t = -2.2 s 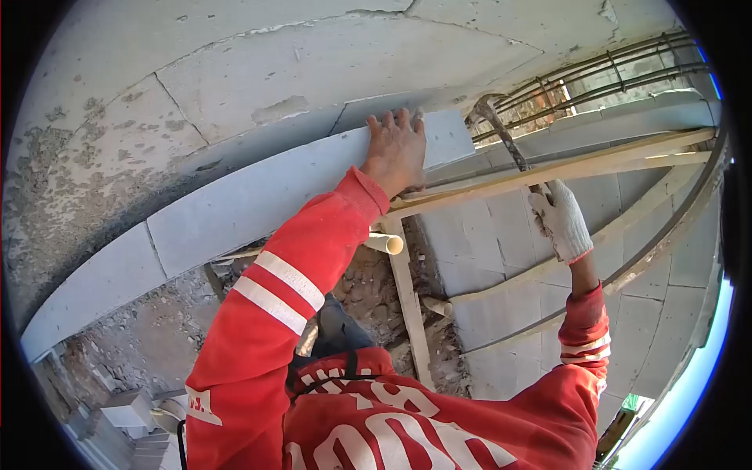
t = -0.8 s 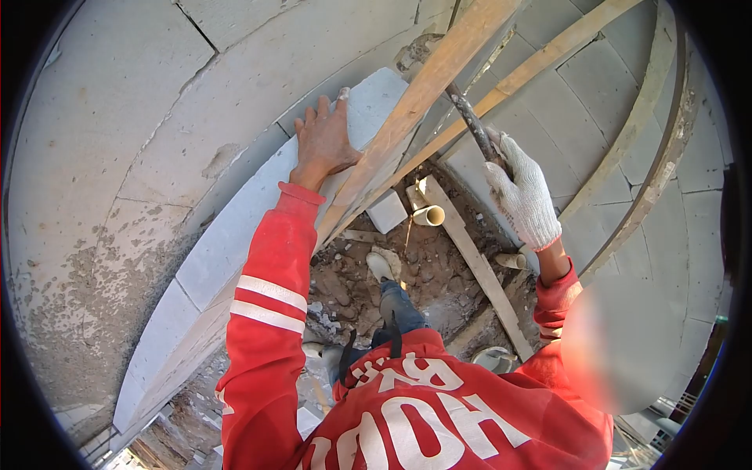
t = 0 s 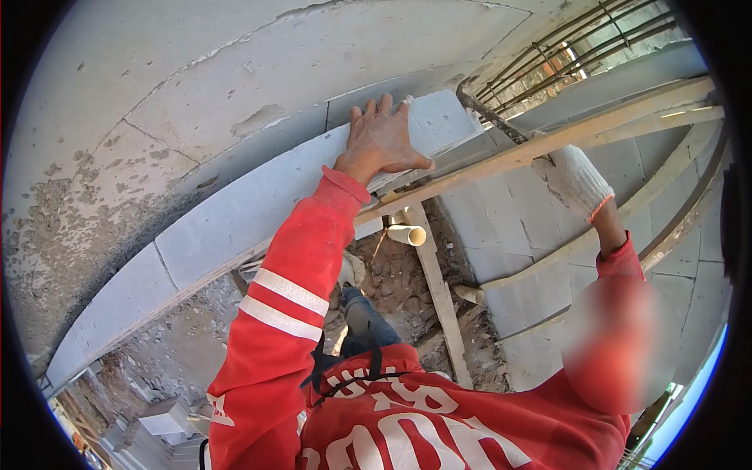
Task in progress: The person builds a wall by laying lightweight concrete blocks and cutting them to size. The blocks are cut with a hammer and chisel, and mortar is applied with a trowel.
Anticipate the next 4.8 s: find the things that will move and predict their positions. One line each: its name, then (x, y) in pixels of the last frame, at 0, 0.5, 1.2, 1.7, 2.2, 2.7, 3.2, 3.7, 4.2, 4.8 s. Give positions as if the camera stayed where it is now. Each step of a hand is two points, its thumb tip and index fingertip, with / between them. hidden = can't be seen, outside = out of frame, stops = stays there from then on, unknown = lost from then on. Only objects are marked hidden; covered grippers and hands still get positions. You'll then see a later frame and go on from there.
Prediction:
claw hammer: (508, 129) (498, 115) (508, 112) (507, 125) (509, 128) (516, 124) (500, 161) (522, 105) (511, 126) (499, 117)
left hand: (423, 165)/(402, 98) (409, 179)/(405, 101) (414, 167)/(403, 102) (410, 142)/(403, 101) (411, 146)/(404, 104) (420, 133)/(404, 100) (364, 155)/(336, 131) (354, 177)/(331, 130) stops
right hand: (540, 164)/(540, 153) (529, 140)/(523, 124) (537, 135)/(529, 116) (538, 143)/(528, 127) (550, 145)/(533, 119) (531, 164)/(531, 167) (501, 212)/(503, 214) (549, 132)/(544, 127) (525, 136)/(514, 136) (515, 144)/(508, 133)

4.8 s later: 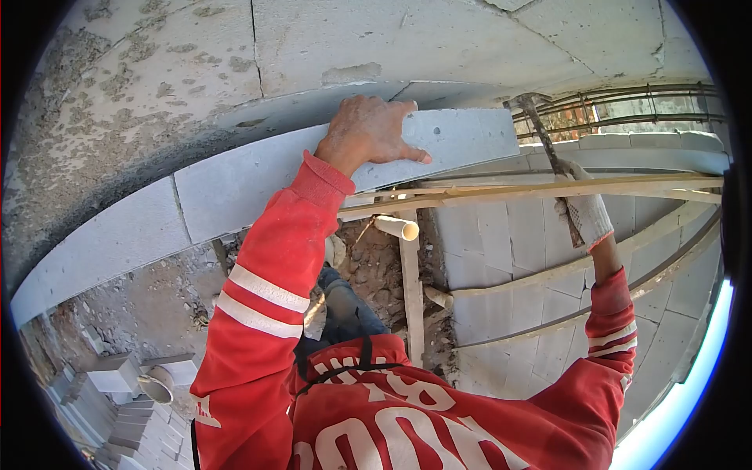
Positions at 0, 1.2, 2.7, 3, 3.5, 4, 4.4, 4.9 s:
claw hammer: (549, 150) (485, 266) (312, 209) (323, 191) (311, 216) (338, 196) (351, 228) (415, 290)
left hand: (427, 168)/(404, 115) (195, 171)/(185, 161) (192, 164)/(185, 156) (186, 164)/(184, 155) (185, 164)/(185, 161) (185, 162)/(181, 159) (180, 164)/(178, 163) (398, 125)/(356, 109)
right hand: (557, 177)/(551, 165) (451, 326)/(467, 301) (376, 281)/(369, 242) (379, 279)/(374, 235) (370, 280)/(361, 240) (393, 279)/(389, 233) (382, 298)/(397, 263) (415, 327)/(421, 319)

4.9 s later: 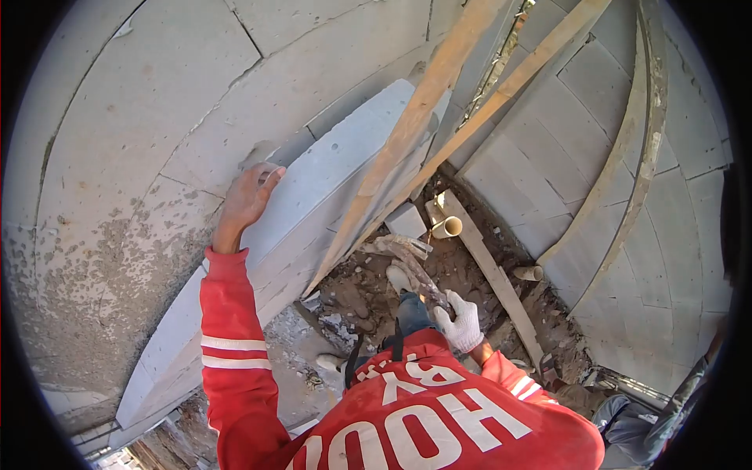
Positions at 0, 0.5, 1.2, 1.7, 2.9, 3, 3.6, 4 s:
claw hammer: (421, 277) (410, 210) (437, 242) hidden hidden hidden hidden hidden
left hand: (283, 170)/(274, 173) (338, 143)/(306, 144) (335, 146)/(312, 133) (297, 229)/(281, 197) unknown
right hand: (435, 312)/(442, 302) (405, 242)/(402, 247) (441, 277)/(445, 276) (448, 320)/(456, 323) (428, 308)/(431, 301) (429, 309)/(430, 306) (403, 283)/(403, 274) (327, 336)/(319, 324)

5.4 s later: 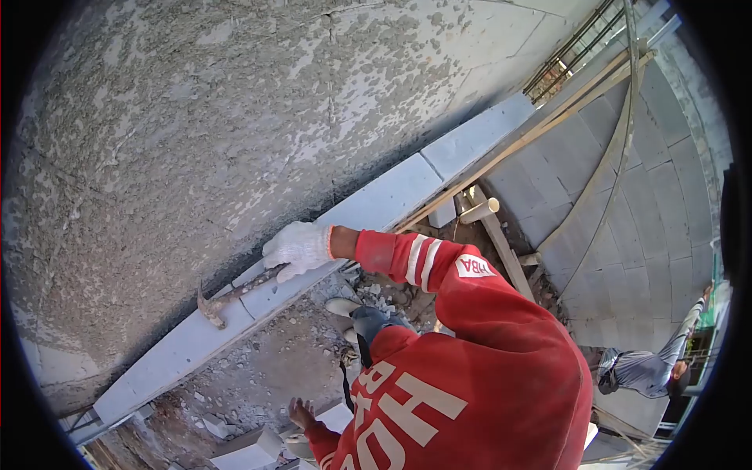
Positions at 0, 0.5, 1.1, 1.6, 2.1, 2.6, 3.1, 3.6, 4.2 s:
claw hammer: (244, 289) (239, 291) (244, 284) (281, 268) stops
small cut concrete block: (442, 213) (442, 213) (442, 213) (442, 213) (442, 213) (442, 213) (439, 210) (454, 212) (503, 231)
left hand: (298, 399)/(291, 397) (326, 396)/(322, 393) (314, 399)/(309, 396) (329, 371)/(318, 368) (398, 287)/(389, 287) (452, 215)/(435, 213) (435, 213)/(424, 211) (457, 215)/(437, 214) (510, 231)/(490, 213)
right hand: (283, 282)/(272, 266) (283, 277)/(272, 264) (274, 280)/(268, 261) (422, 316)/(423, 312) (476, 322)/(475, 328) (481, 334)/(477, 342) (485, 332)/(482, 339) (499, 317)/(497, 320) (510, 236)/(499, 235)

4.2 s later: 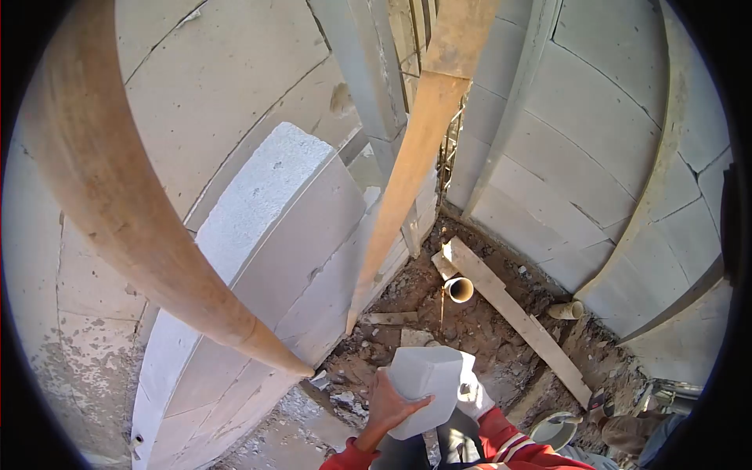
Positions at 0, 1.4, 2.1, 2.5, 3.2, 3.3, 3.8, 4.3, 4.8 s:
small cut concrete block: (428, 388) (103, 439) hidden hidden outside (331, 10) (358, 73) (366, 104) (375, 121)
right hand: (461, 375)/(455, 362) outside/(209, 418) outside/(242, 411) (520, 172)/(499, 171) (414, 48)/(385, 49) (415, 57)/(391, 56) (431, 93)/(417, 87) (435, 115)/(422, 110) (434, 123)/(422, 118)

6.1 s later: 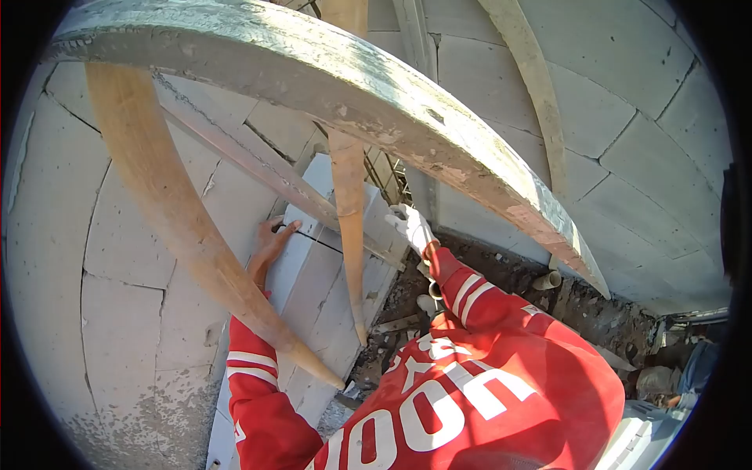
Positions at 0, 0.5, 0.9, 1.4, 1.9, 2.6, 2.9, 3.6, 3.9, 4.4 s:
small cut concrete block: (335, 206) (327, 200) (326, 201) (321, 211) (330, 188) (440, 261) hidden hidden hidden hidden
left hand: (301, 223)/(285, 220) (294, 221)/(287, 222) (294, 220)/(290, 225) (286, 220)/(286, 220) (288, 214)/(280, 207) (267, 231)/(273, 214) (191, 401)/(181, 384) unknown
right hand: (389, 214)/(392, 208) (344, 181)/(340, 166) (345, 186)/(340, 170) (317, 191)/(300, 174) (349, 180)/(328, 155) (456, 263)/(452, 217) unknown

